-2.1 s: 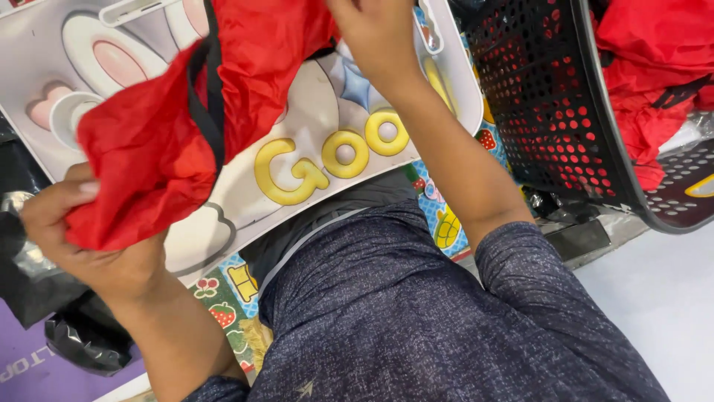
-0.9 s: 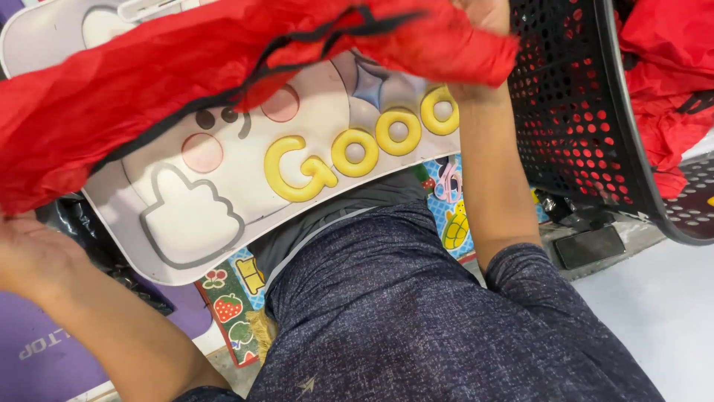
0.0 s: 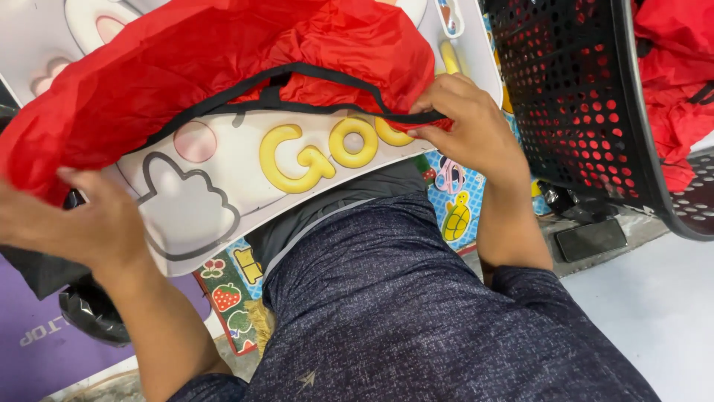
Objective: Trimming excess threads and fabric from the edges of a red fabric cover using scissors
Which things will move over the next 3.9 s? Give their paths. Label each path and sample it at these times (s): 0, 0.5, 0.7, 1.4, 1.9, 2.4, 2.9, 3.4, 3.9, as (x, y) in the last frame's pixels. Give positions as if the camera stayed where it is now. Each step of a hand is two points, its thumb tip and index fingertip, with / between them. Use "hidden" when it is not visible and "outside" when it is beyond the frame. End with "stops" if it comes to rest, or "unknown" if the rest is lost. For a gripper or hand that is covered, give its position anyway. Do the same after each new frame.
red fabric cover with black trim: (223, 61) (217, 39) (211, 46) (208, 60) (199, 59) (191, 65) (198, 78) (180, 74) (163, 72)
left hand: (56, 172)/outside (188, 104)/(175, 62) (164, 109)/(149, 75) (336, 66)/(341, 74) (304, 72)/(312, 63) (308, 105)/(317, 91) (280, 119)/(301, 115) (301, 115)/(264, 78) (297, 112)/(268, 92)
right hand: (412, 126)/(415, 115) (407, 99)/(414, 107) (406, 99)/(403, 104) (399, 112)/(394, 113) (410, 106)/(392, 105) (367, 92)/(361, 74) (409, 78)/(400, 74) (373, 92)/(381, 137) (323, 98)/(321, 98)

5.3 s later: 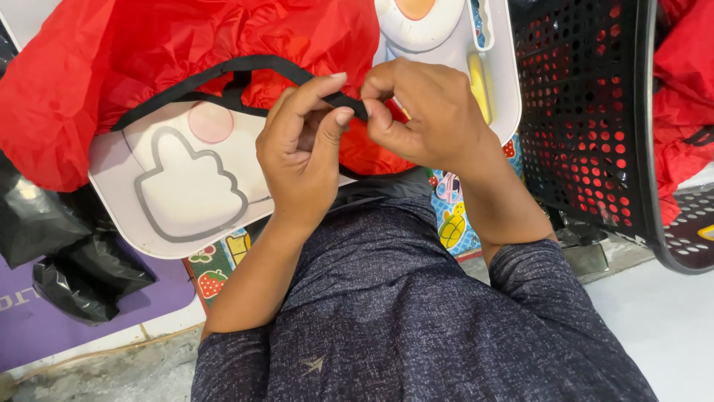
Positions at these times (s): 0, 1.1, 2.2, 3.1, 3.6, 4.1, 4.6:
red fabric cover with black trim: (201, 50) (194, 59) (211, 59) (219, 50) (214, 56) (210, 50) (200, 53)
pink-handled scissors: (450, 184) (450, 184) (450, 184) (450, 184) (450, 184) (475, 177) (482, 208)
left hand: (345, 107)/(339, 80) (348, 110)/(337, 103) (348, 109)/(347, 105) (348, 93)/(347, 90) (349, 96)/(348, 93) (339, 90)/(339, 87) (337, 89)/(336, 90)
right hand: (376, 98)/(374, 101) (364, 117)/(353, 127) (366, 85)/(374, 95) (539, 143)/(537, 145) (460, 170)/(463, 167) (446, 182)/(457, 188) (455, 209)/(457, 207)

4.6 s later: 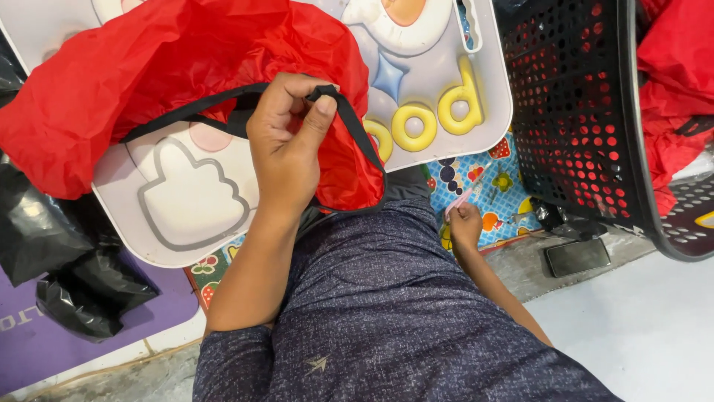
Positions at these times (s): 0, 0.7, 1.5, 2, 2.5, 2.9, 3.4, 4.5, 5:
red fabric cover with black trim: (199, 65) (197, 73) (197, 78) (201, 78) (199, 79) (193, 83) (187, 82) stops
pink-handled scissors: (466, 194) (442, 150) (403, 144) (408, 148) (410, 148) (398, 151) (405, 153) (390, 178) (403, 177)
left hand: (329, 95)/(329, 96) (334, 106)/(344, 107) (339, 121)/(346, 121) (340, 118)/(345, 117) (338, 119)/(347, 117) (340, 121)/(344, 122) (333, 119)/(342, 122) (326, 120)/(331, 117) (335, 120)/(339, 109)
right hand: (453, 212)/(455, 210) (425, 182)/(455, 163) (402, 176)/(423, 160) (399, 174)/(420, 164) (399, 182)/(424, 157) (395, 180)/(420, 160) (403, 181)/(426, 159) (403, 193)/(420, 176) (407, 190)/(426, 176)

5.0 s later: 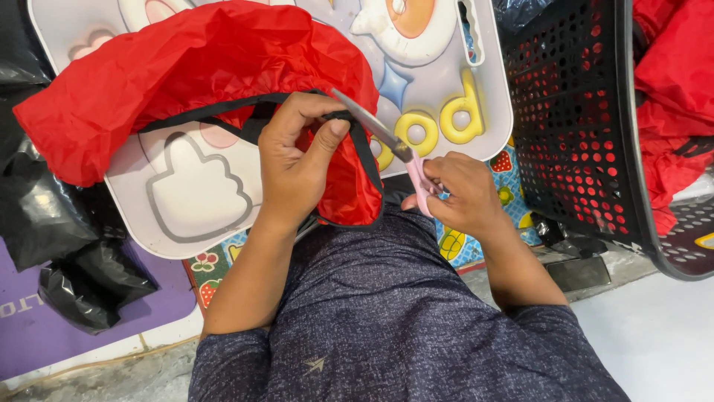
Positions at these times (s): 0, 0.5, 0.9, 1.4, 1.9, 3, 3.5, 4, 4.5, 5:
red fabric cover with black trim: (206, 69) (224, 63) (220, 62) (234, 52) (232, 52) (243, 69) (252, 75) (273, 77) (311, 84) (320, 80)
pink-handled scissors: (404, 152) (568, 117) (460, 184) (451, 199) stops
left hand: (342, 117)/(347, 107) (340, 95)/(333, 65) (334, 98)/(315, 65) (339, 97)/(305, 68) (328, 95)/(310, 86) (274, 106)/(253, 106) (252, 110)/(218, 106) (298, 108)/(271, 111) (328, 127)/(312, 127) (358, 123)/(357, 106)
right hand: (410, 192)/(428, 180) (518, 145)/(539, 159) (452, 200)/(459, 204) (478, 178)/(491, 197) (399, 116)/(397, 119) (405, 84)/(402, 113) (459, 78)/(452, 101) (438, 95)/(407, 106) (415, 87)/(412, 111) (389, 97)/(388, 113)

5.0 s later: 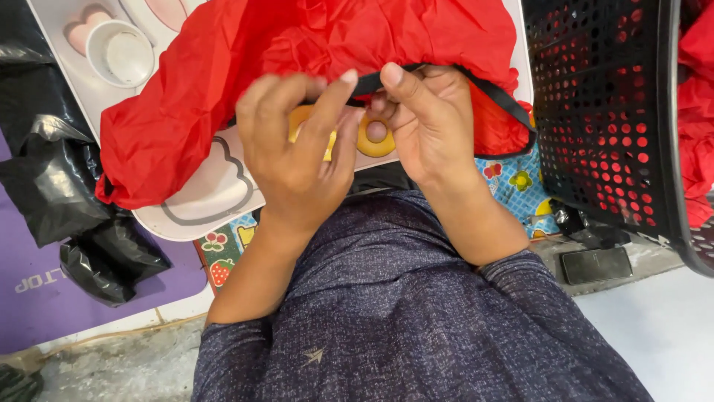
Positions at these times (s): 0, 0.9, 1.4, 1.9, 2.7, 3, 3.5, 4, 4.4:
red fabric cover with black trim: (307, 50) (266, 60) (261, 63) (255, 57) (247, 55) (247, 51) (275, 44) (310, 54) (315, 51)
left hand: (349, 99)/(346, 79) (320, 97)/(328, 106) (314, 101)/(323, 101) (303, 98)/(310, 94) (297, 98)/(299, 92) (291, 96)/(293, 96) (280, 71)/(289, 81) (295, 61)/(292, 68) (293, 53)/(297, 62)
right hand: (385, 70)/(385, 88) (362, 78)/(358, 72) (349, 83)/(342, 77) (327, 84)/(324, 70) (340, 59)/(324, 75) (326, 68)/(321, 81) (422, 77)/(424, 56) (459, 167)/(468, 166) (455, 191)/(464, 188)

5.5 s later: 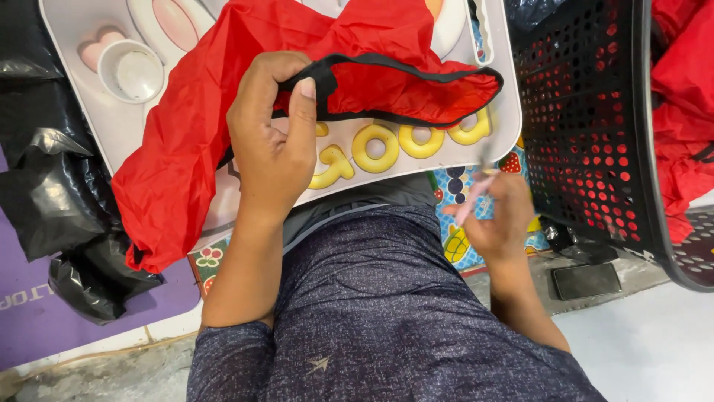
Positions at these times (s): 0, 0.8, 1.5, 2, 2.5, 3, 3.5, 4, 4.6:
red fabric cover with black trim: (312, 61) (299, 58) (300, 64) (297, 69) (291, 69) (293, 72) (291, 78) stops
pink-handled scissors: (481, 181) (400, 164) (390, 165) (392, 172) (388, 178) (384, 178) (384, 172) (395, 168) (393, 162)
left hand: (303, 79)/(313, 78) (309, 100)/(314, 96) (317, 114)/(326, 109) (298, 104)/(310, 98) (307, 110)/(312, 101) (303, 110)/(315, 101) (312, 116)/(322, 108) (308, 114)/(319, 105) (305, 115)/(321, 105)
right hand: (440, 209)/(477, 188) (390, 206)/(423, 190) (377, 206)/(407, 183) (393, 208)/(408, 187) (389, 215)/(405, 195) (386, 214)/(401, 195) (389, 199)/(404, 187) (402, 197)/(414, 185) (412, 189)/(417, 177)

